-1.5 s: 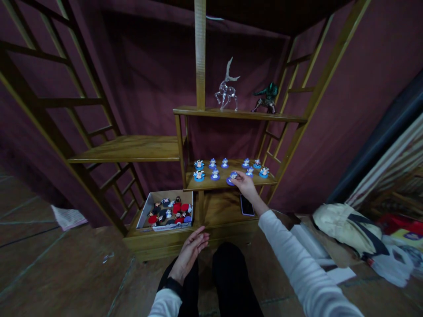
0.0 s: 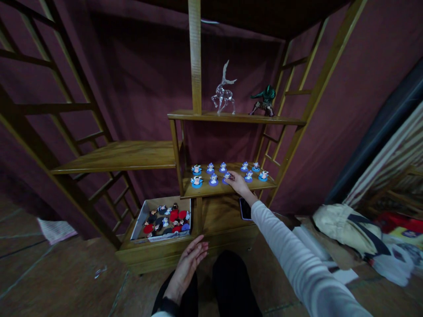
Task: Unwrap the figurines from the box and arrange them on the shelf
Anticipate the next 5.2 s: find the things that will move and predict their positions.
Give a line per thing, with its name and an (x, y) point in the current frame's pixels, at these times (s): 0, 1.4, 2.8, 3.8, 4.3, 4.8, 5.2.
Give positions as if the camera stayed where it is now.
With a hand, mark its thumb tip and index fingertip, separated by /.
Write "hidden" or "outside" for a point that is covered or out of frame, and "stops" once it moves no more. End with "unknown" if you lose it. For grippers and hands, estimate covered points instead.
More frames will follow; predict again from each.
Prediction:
left hand: (200, 247)/(202, 236) (201, 247)/(203, 236) (203, 247)/(204, 236) (150, 230)/(144, 229) (138, 227)/(133, 225) (138, 222)/(134, 219) (135, 222)/(131, 219)
right hand: (226, 180)/(226, 172) (241, 179)/(243, 170) (249, 179)/(254, 173) (185, 235)/(178, 227) (180, 218)/(177, 213) (178, 211)/(175, 208) (177, 219)/(176, 215)

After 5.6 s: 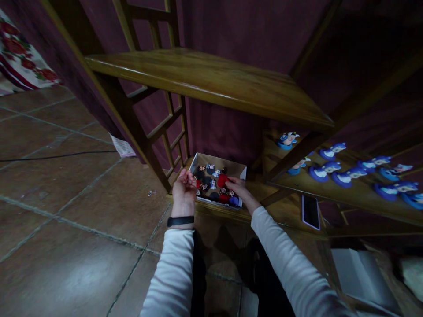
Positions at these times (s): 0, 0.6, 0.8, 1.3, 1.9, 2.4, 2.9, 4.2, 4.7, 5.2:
purple and white figurine on round base: (235, 201) (235, 201) (235, 201) (234, 198) (232, 195) (203, 180) (189, 174) (272, 252) (273, 253) (269, 251)
left hand: (188, 175)/(185, 170) (193, 175)/(191, 170) (192, 174)/(190, 169) (186, 174)/(184, 169) (200, 175)/(200, 170) (207, 179)/(206, 177) (191, 172)/(189, 171) (259, 250)/(259, 245) (265, 253)/(265, 252) (267, 255)/(263, 254)
right hand: (225, 184)/(225, 180) (228, 177)/(227, 175) (232, 179)/(229, 175) (233, 198)/(234, 196) (235, 193)/(232, 191) (219, 182)/(215, 181) (214, 189)/(211, 182) (283, 258)/(278, 242) (276, 257)/(272, 243) (271, 254)/(268, 240)

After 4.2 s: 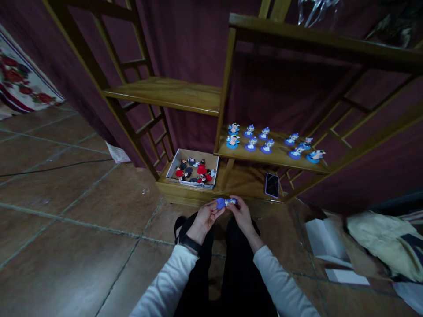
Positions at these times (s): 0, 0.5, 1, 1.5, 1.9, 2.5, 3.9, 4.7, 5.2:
left hand: (217, 203)/(217, 200) (220, 204)/(220, 204) (220, 203)/(219, 204) (221, 203)/(219, 206) (221, 203)/(219, 205) (221, 205)/(221, 204) (225, 205)/(224, 204) stops

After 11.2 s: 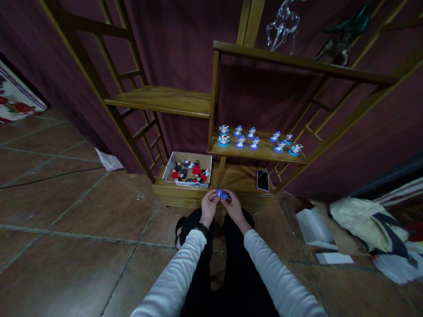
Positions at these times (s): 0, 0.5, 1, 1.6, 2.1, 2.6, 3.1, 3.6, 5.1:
left hand: (221, 197)/(218, 192) (221, 198)/(220, 194) (220, 199)/(220, 195) (221, 197)/(220, 195) (225, 200)/(224, 196) (226, 200)/(225, 197) (227, 201)/(225, 196) (231, 203)/(231, 198) (230, 204)/(225, 195)
right hand: (222, 200)/(223, 191) (223, 200)/(222, 192) (222, 200)/(221, 194) (230, 196)/(227, 191) (226, 199)/(222, 197) (225, 199)/(222, 200) (226, 199)/(223, 200) (229, 198)/(226, 198) (230, 198)/(228, 190)

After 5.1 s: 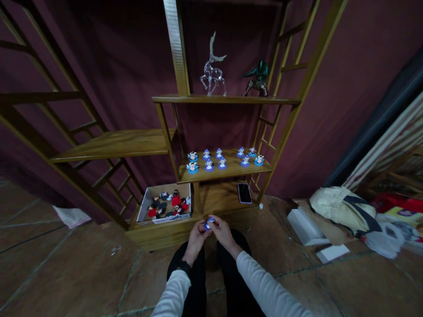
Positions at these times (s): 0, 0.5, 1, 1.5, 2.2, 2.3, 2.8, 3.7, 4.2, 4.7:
left hand: (212, 231)/(207, 221) (212, 230)/(210, 223) (209, 226)/(207, 220) (206, 224)/(207, 221) (209, 225)/(207, 216) (209, 225)/(207, 217) (209, 226)/(208, 218) (210, 226)/(209, 219) (211, 227)/(211, 220) (213, 225)/(213, 219)

